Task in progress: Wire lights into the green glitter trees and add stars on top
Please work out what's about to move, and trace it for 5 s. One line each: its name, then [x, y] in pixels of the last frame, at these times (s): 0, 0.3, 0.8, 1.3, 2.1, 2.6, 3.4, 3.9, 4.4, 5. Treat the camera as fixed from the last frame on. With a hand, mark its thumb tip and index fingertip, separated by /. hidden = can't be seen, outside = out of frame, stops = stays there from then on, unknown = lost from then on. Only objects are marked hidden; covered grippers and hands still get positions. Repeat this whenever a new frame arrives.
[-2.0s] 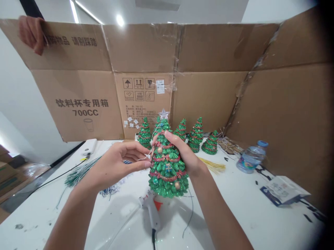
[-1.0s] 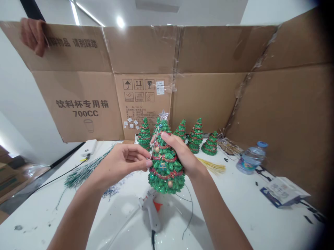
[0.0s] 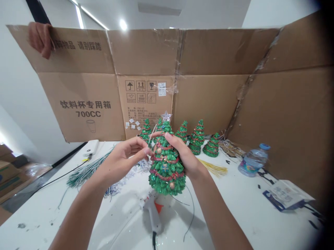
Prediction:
green glitter tree with clear star: [167, 161] [179, 159] [180, 157] [179, 157] [161, 173] [158, 178] stops
green and white light wire: [152, 133] [141, 120] [147, 118] [149, 123] [73, 153] [106, 197] [142, 191] [140, 202] [110, 200] [116, 200]
left hand: [151, 148]/[148, 153] [136, 135]/[139, 135] [134, 136]/[137, 134] [130, 135]/[138, 145] [134, 143]/[131, 141] [140, 151]/[138, 149] [143, 155]/[149, 160] [143, 158]/[151, 159] [146, 161]/[151, 158] [147, 159]/[146, 157]
right hand: [164, 132]/[151, 136] [181, 121]/[161, 134] [185, 119]/[165, 132] [186, 118]/[163, 133] [149, 148]/[146, 153] [138, 157]/[142, 161] [141, 154]/[144, 146] [140, 155]/[148, 157] [141, 157]/[153, 162] [139, 157]/[151, 163]

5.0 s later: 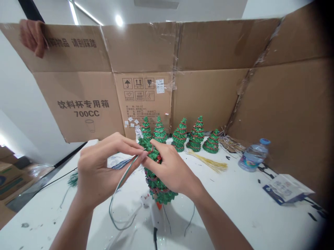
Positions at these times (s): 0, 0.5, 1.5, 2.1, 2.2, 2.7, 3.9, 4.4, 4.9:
green and white light wire: [113, 199] [100, 190] [106, 186] [137, 189] [139, 191] [136, 197] [108, 169] [109, 168] [104, 160]
left hand: [144, 157]/[143, 155] [137, 144]/[136, 146] [143, 153]/[143, 152] [144, 158]/[149, 151] [142, 157]/[149, 147] [146, 160]/[145, 157] [142, 153]/[145, 152] [141, 149]/[144, 146] [137, 149]/[141, 148]
right hand: [136, 155]/[149, 161] [133, 156]/[141, 160] [138, 156]/[142, 161] [138, 156]/[142, 159] [138, 155]/[141, 158] [136, 156]/[142, 159] [136, 154]/[144, 160] [137, 154]/[143, 157] [135, 154]/[140, 155]

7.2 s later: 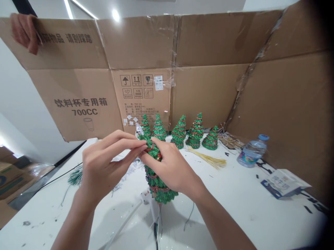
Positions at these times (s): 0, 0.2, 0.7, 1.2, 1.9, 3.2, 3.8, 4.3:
green glitter tree with clear star: [159, 174] [159, 174] [158, 169] [157, 168] [155, 168] [152, 169] [150, 167] [150, 165]
left hand: [141, 147]/[146, 146] [142, 147]/[144, 148] [144, 146]/[147, 146] [144, 146]/[149, 146] [141, 148]/[150, 148] [142, 149]/[139, 142] [140, 153]/[142, 154] [139, 154]/[142, 153]

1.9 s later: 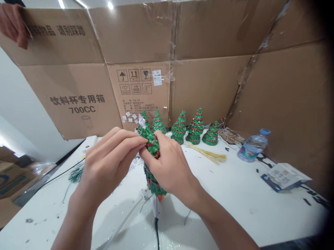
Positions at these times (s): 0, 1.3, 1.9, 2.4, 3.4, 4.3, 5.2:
green glitter tree with clear star: [154, 165] [150, 166] [149, 164] [149, 162] [150, 155] [154, 155] [154, 156]
left hand: [139, 145]/[148, 144] [140, 146]/[136, 138] [137, 150]/[140, 151] [136, 151]/[140, 150] [139, 148]/[141, 148] [143, 142]/[145, 141] [143, 143]/[144, 145]
right hand: [139, 144]/[156, 151] [135, 150]/[152, 154] [137, 151]/[147, 154] [138, 150]/[149, 154] [141, 146]/[148, 148] [146, 140]/[153, 144] [147, 144]/[151, 146]

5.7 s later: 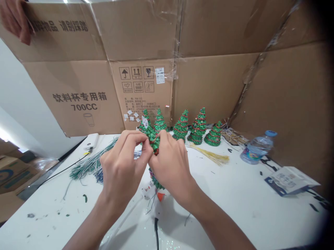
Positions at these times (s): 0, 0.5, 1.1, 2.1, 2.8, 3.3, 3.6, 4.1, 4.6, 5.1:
green glitter tree with clear star: [156, 154] [155, 156] [152, 167] [126, 195] [91, 201] [123, 222] [124, 224] [121, 225] [118, 228] [118, 228]
white hot glue gun: [154, 199] [154, 199] [154, 199] [154, 199] [162, 180] [172, 184] [169, 186] [167, 185] [165, 189] [163, 192]
left hand: [145, 142]/[149, 142] [144, 142]/[148, 142] [138, 137]/[141, 136] [117, 161]/[129, 165] [96, 163]/[100, 168] [133, 178]/[135, 190] [136, 179]/[138, 192] [135, 181]/[138, 193] [136, 184]/[140, 192] [133, 183]/[138, 196]
right hand: [149, 140]/[155, 145] [146, 141]/[153, 145] [138, 143]/[152, 152] [115, 150]/[128, 158] [163, 182]/[167, 180] [173, 186]/[171, 183] [170, 187]/[167, 200] [173, 183]/[163, 194] [165, 189]/[163, 203] [162, 190]/[160, 207]

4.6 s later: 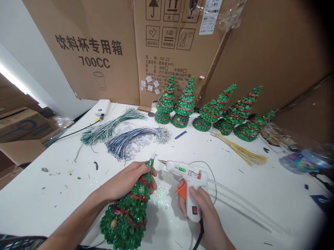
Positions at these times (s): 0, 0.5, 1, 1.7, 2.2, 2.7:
white hot glue gun: [192, 183] [188, 186] [187, 185] [187, 185] [188, 186] [188, 192]
right hand: [190, 181]/[183, 194] [186, 183]/[180, 199] [185, 184]/[177, 199] [186, 183]/[183, 205] [186, 185]/[179, 202] [184, 193]/[176, 201]

